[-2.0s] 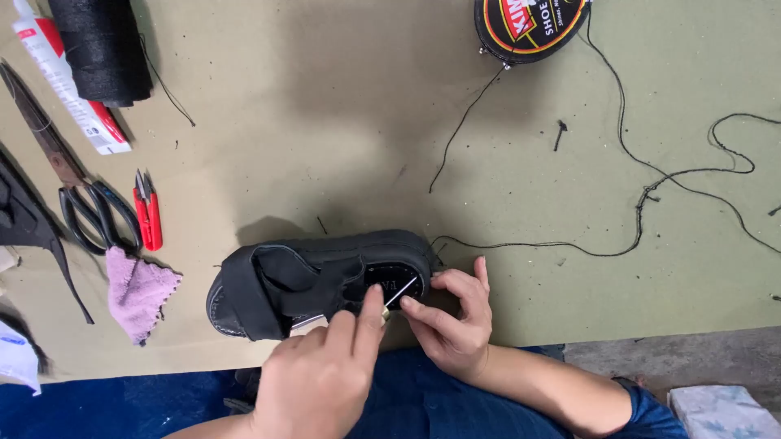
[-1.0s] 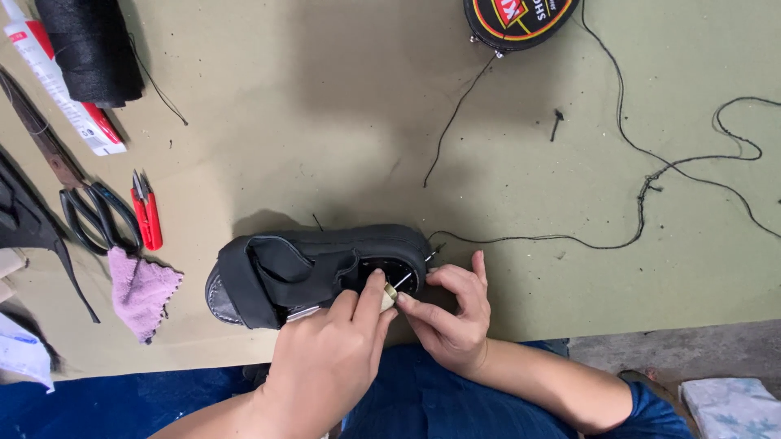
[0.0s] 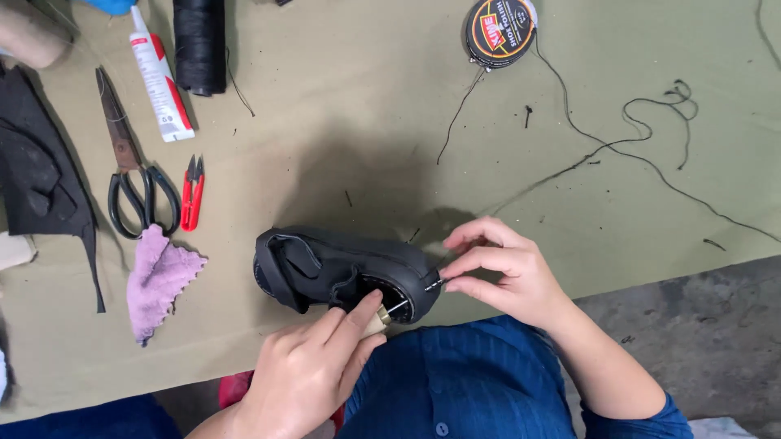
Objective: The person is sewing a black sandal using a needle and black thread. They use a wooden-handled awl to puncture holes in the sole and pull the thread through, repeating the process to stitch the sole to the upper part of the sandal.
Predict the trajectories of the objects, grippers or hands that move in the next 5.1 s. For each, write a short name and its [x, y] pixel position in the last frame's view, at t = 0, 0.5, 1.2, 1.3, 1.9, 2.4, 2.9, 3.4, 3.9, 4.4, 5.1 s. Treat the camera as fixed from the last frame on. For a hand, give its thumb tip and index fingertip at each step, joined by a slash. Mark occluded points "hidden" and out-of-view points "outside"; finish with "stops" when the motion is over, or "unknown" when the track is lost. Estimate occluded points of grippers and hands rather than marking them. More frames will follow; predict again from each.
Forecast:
black sandal: [345, 272] [326, 294] [326, 288] [327, 287] [329, 284] [328, 283] [325, 270] [314, 277] [316, 273] [325, 271] [328, 270]
wooden-handled awl: [382, 317] [364, 341] [371, 333] [373, 331] [379, 325] [377, 321] [385, 286] [376, 305] [388, 294] [392, 298] [393, 298]
length of black thread: [583, 160] [566, 172] stops
left hand: [377, 335]/[375, 292] [360, 361]/[358, 319] [370, 350]/[363, 312] [371, 348]/[363, 311] [381, 341]/[369, 305] [378, 335]/[366, 303] [384, 300]/[375, 270] [376, 320]/[365, 291] [390, 307]/[377, 279] [393, 310]/[380, 286] [395, 311]/[383, 285]
right hand: [447, 287]/[443, 276] [461, 272]/[466, 281] [433, 290]/[440, 294] [432, 295]/[441, 292] [429, 301]/[436, 304] [497, 246]/[500, 249] [508, 186]/[495, 186] [418, 267]/[418, 266] [425, 255]/[425, 258] [515, 195]/[511, 197] [444, 246]/[449, 255]

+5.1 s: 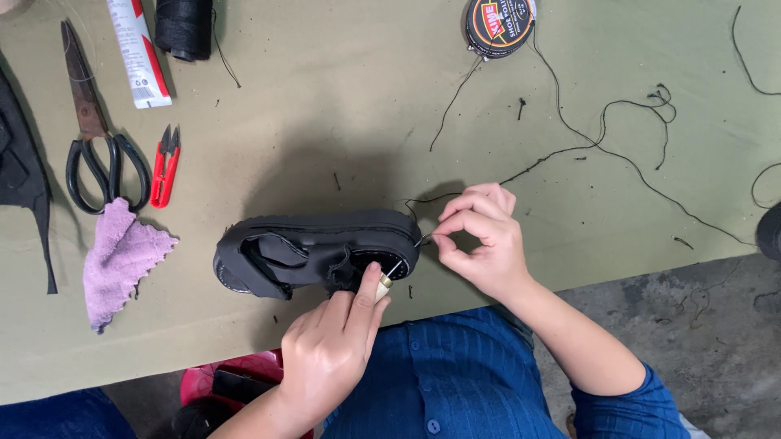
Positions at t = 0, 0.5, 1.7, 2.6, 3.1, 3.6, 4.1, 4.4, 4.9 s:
black sandal: [317, 250] [316, 252] [316, 247] [330, 247] [345, 244] [337, 243] [337, 251] stops
wooden-handled awl: [384, 282] [384, 283] [377, 282] [394, 283] [407, 281] [395, 280] [396, 288] [396, 292] [393, 287]
left hand: [385, 295]/[375, 267] [384, 298]/[374, 269] [377, 295]/[367, 266] [394, 295]/[383, 266] [408, 292]/[399, 264] [394, 292]/[386, 262] [394, 300]/[388, 269] [394, 302]/[388, 275] [390, 297]/[386, 270]
right hand: [436, 232]/[441, 241] [436, 225]/[438, 231] [423, 240]/[429, 231] [442, 240]/[439, 246] [474, 259]/[471, 263] [460, 245]/[455, 232] [437, 229]/[442, 238] [441, 239]/[441, 244] [442, 234]/[439, 242]

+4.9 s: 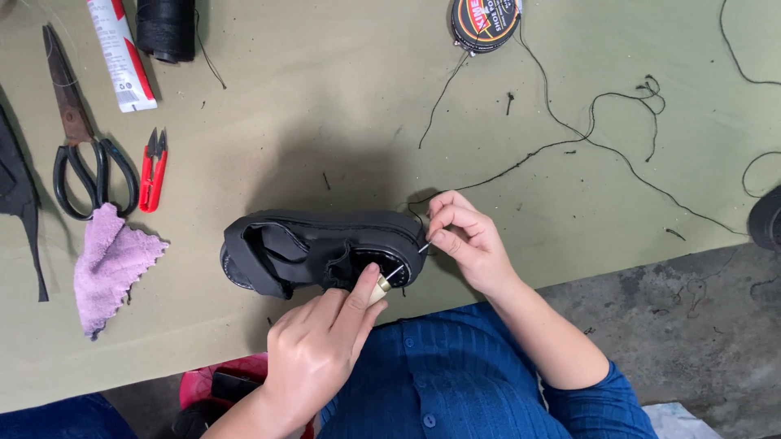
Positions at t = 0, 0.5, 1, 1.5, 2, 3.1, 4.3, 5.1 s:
black sandal: [323, 250] [326, 252] [324, 250] [320, 254] [320, 257] [297, 243] stops
wooden-handled awl: [382, 285] [377, 288] [375, 284] [381, 289] [370, 292] [358, 242] [358, 246] [362, 247]
length of black thread: [548, 106] [548, 106] [548, 106] [548, 106] [548, 106] [548, 106] [567, 70] [567, 93]
left hand: [380, 296]/[374, 269] [374, 303]/[369, 269] [373, 297]/[367, 265] [382, 303]/[369, 272] [365, 316]/[363, 273] [357, 259]/[348, 229] [359, 260]/[348, 233] [364, 262]/[355, 235]
right hand: [432, 232]/[429, 240] [436, 262]/[430, 266] [459, 255]/[439, 243] [424, 254]/[426, 256] [431, 263]/[429, 263] [583, 66]/[580, 45] [581, 32]/[583, 45] [453, 192]/[456, 201]

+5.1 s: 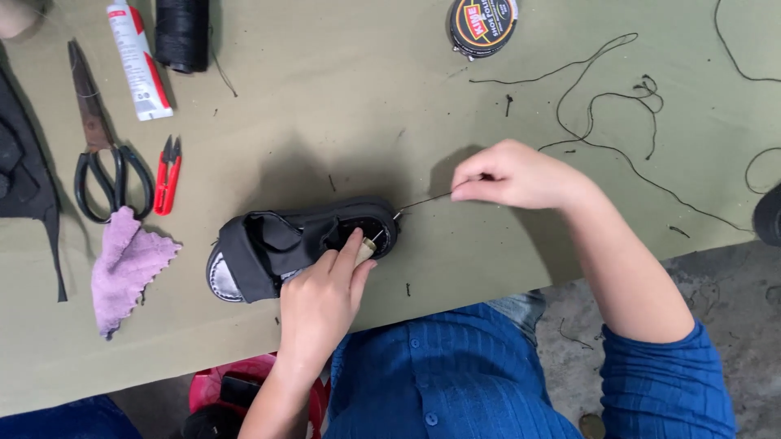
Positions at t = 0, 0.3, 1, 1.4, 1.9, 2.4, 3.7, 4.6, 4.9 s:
black sandal: [301, 246] [301, 244] [292, 245] [295, 226] [331, 221] [305, 236] [296, 226] [213, 166] [194, 169]
wooden-handled awl: [366, 246] [365, 245] [359, 250] [342, 231] [390, 225] [361, 236] [346, 236] [238, 203] [224, 196]
length of black thread: [543, 148] [527, 130] [505, 142] [538, 147] [555, 142] [539, 154] [502, 165] [288, 77] [272, 64]
left hand: [368, 261]/[359, 234] [365, 260]/[356, 236] [361, 267]/[351, 239] [346, 246]/[332, 216] [392, 244]/[381, 209] [363, 251]/[349, 222] [352, 256]/[330, 222] [250, 233]/[215, 191] [224, 235]/[207, 186]
right hand: [453, 192]/[457, 201] [484, 144]/[469, 162] [406, 186]/[400, 178] [428, 181]/[423, 170] [544, 172]/[553, 171] [447, 166]/[464, 154] [422, 196]/[413, 176] [238, 206]/[229, 96] [243, 170]/[223, 81]

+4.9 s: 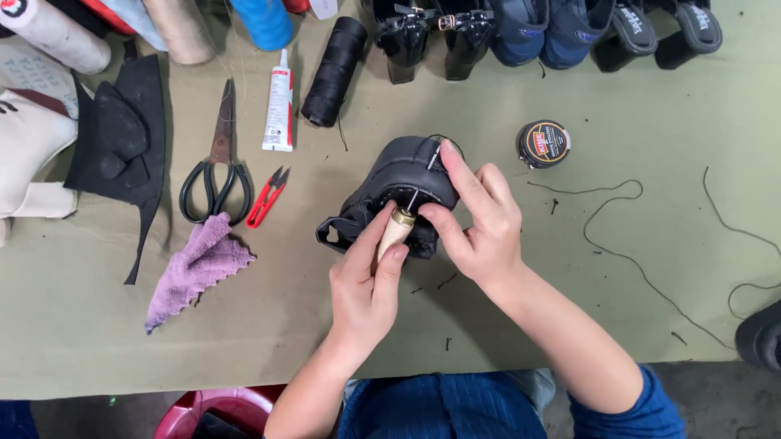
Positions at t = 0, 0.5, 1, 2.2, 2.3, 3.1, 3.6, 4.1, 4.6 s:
black sandal: [393, 195] [370, 199] [368, 207] [346, 195] [345, 196] [350, 209] [420, 192] [434, 252] [436, 259]
wooden-handled awl: [403, 218] [380, 222] [384, 237] [366, 228] [367, 230] [363, 262] [400, 274] [440, 233] [442, 226]
length of black thread: [449, 141] [412, 133] [452, 147] [375, 130] [376, 131] [380, 135] [450, 280] stops
left hand: [396, 245]/[388, 209] [384, 248]/[364, 216] [366, 254]/[407, 265] [361, 252]/[390, 257] [364, 255]/[390, 257] [352, 287]/[385, 301] [395, 297]/[411, 313] [440, 250]/[430, 247] [449, 239]/[434, 237]
right hand: [424, 203]/[448, 147] [400, 197]/[415, 133] [397, 206]/[410, 144] [370, 180]/[386, 125] [370, 182]/[387, 127] [375, 197]/[397, 140] [474, 168]/[507, 129] [483, 233]/[495, 216] [508, 236]/[514, 215]

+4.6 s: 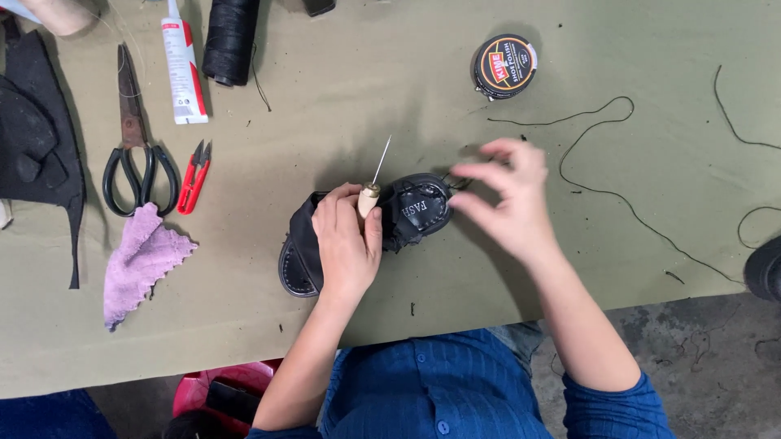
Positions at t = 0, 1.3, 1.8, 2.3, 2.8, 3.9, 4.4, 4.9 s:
length of black thread: [461, 185] [454, 191] [466, 171] [459, 209] [474, 219] [518, 160] [514, 163] [512, 169]
right hand: [450, 194]/[455, 168] [454, 188]/[448, 167] [680, 110]/[684, 79] [449, 210]/[458, 212] [459, 196]/[452, 173] [455, 219]/[466, 212] [475, 245]/[479, 246] [483, 265]/[484, 244]

